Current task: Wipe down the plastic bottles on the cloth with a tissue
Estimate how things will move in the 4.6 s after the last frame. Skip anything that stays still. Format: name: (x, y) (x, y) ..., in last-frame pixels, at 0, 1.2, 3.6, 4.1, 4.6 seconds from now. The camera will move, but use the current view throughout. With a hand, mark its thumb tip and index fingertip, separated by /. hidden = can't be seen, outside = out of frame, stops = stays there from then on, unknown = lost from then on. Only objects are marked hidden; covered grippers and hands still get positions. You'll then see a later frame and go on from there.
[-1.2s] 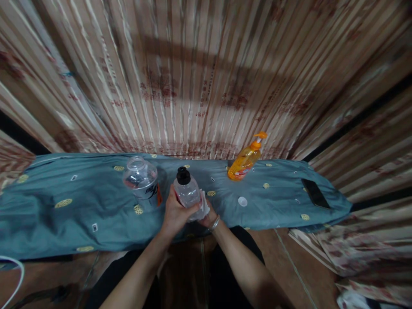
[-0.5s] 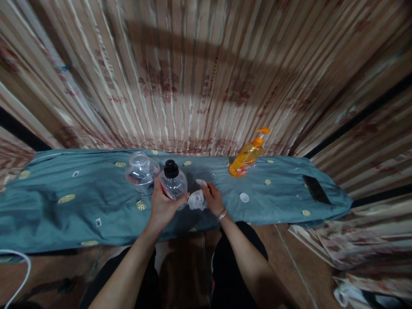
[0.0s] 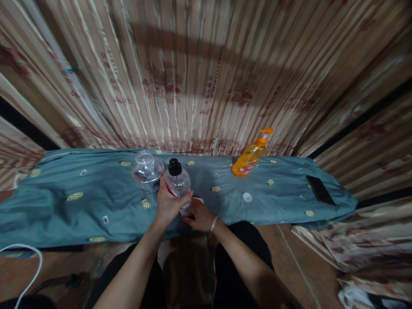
clear bottle with black cap and pink label: (179, 183) (213, 189) (248, 174) (254, 173) (252, 175)
right hand: (182, 221)/(176, 208) (200, 206)/(203, 199) (240, 187)/(246, 183) (247, 184)/(251, 182) (247, 183)/(251, 182)

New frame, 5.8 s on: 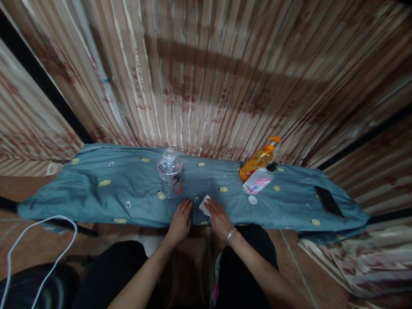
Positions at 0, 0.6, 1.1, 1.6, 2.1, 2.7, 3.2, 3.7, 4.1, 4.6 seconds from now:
white tissue: (205, 205) (194, 201) (223, 197) (225, 196) (226, 197) (209, 199) stops
wide clear bottle with orange and black label: (171, 175) (171, 175) (171, 175) (171, 175) (171, 175) (171, 172) (172, 174) (180, 177) (183, 179) (185, 179)
white bottle cap: (253, 200) (253, 200) (253, 200) (253, 200) (253, 200) (253, 200) (253, 201) (194, 160) (186, 162) (186, 165)
left hand: (195, 215)/(193, 204) (195, 214)/(193, 203) (199, 215)/(198, 203) (192, 217)/(191, 209) (162, 192)/(149, 178) (178, 188)/(165, 176) (175, 183)/(169, 179) (182, 192)/(170, 176) (184, 192)/(174, 178) (185, 191)/(177, 179)
right hand: (211, 217)/(200, 205) (198, 211)/(186, 200) (228, 208)/(220, 196) (226, 201)/(227, 189) (227, 203)/(225, 200) (218, 205)/(216, 192) (245, 201)/(248, 200) (195, 169)/(186, 155) (192, 170)/(181, 163) (187, 173)/(188, 169)

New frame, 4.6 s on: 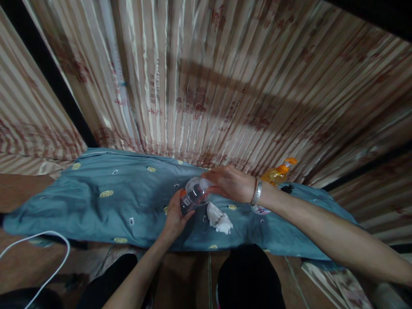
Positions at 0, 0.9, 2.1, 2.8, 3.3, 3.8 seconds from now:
white tissue: (219, 219) (219, 219) (219, 219) (207, 208) (208, 194) (211, 193)
wide clear bottle with orange and black label: (195, 194) (195, 195) (183, 191) (193, 193) (191, 194) (195, 198)
white bottle cap: (205, 184) (205, 185) (186, 173) (197, 176) (192, 177) (197, 185)
left hand: (191, 206)/(184, 191) (192, 206)/(184, 191) (189, 206)/(176, 188) (195, 209)/(181, 188) (196, 209)/(183, 189) (199, 215)/(187, 192)
right hand: (201, 190)/(201, 184) (202, 191)/(201, 186) (195, 178)/(193, 181) (195, 190)/(193, 196) (201, 182)/(192, 185) (201, 182)/(193, 185)

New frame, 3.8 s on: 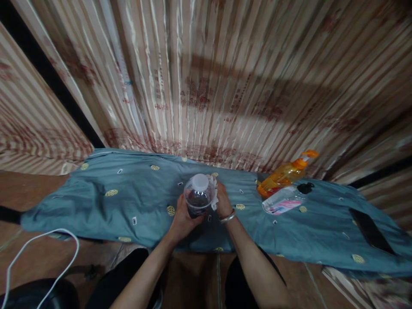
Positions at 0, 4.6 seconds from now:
white tissue: (214, 191) (202, 220)
left hand: (204, 213)/(191, 190) (199, 213)/(184, 184)
right hand: (204, 180)/(196, 183) (190, 192)/(193, 206)

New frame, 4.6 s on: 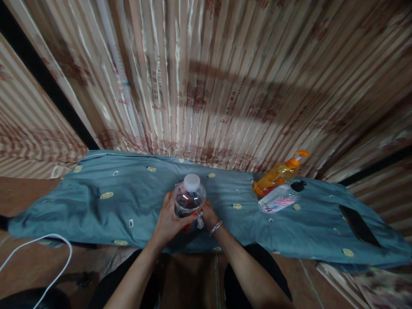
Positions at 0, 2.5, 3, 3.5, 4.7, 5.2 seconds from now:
white tissue: (201, 221) (211, 211) (203, 209) (208, 214) (208, 203) (210, 208)
wide clear bottle with orange and black label: (189, 201) (195, 200) (181, 188) hidden (193, 197) (190, 198)
white bottle cap: (192, 182) (195, 176) (169, 161) hidden (189, 173) (182, 173)
left hand: (197, 214)/(182, 185) (206, 212)/(191, 189) (194, 195)/(176, 183) unknown
right hand: (188, 193)/(191, 208) (193, 192)/(191, 195) (195, 192)/(186, 201) (198, 194)/(191, 199) (203, 178)/(194, 183) unknown

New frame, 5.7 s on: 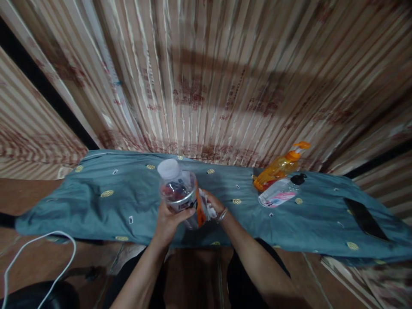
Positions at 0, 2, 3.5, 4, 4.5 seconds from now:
white tissue: (209, 207) (204, 184) hidden hidden (223, 204)
wide clear bottle with orange and black label: (183, 196) (194, 191) hidden (203, 192) (188, 187)
white bottle cap: (169, 169) (196, 176) hidden (210, 179) (187, 171)
left hand: (194, 206)/(181, 192) (202, 206)/(189, 185) unknown
right hand: (190, 188)/(191, 195) (202, 164)/(186, 175) unknown

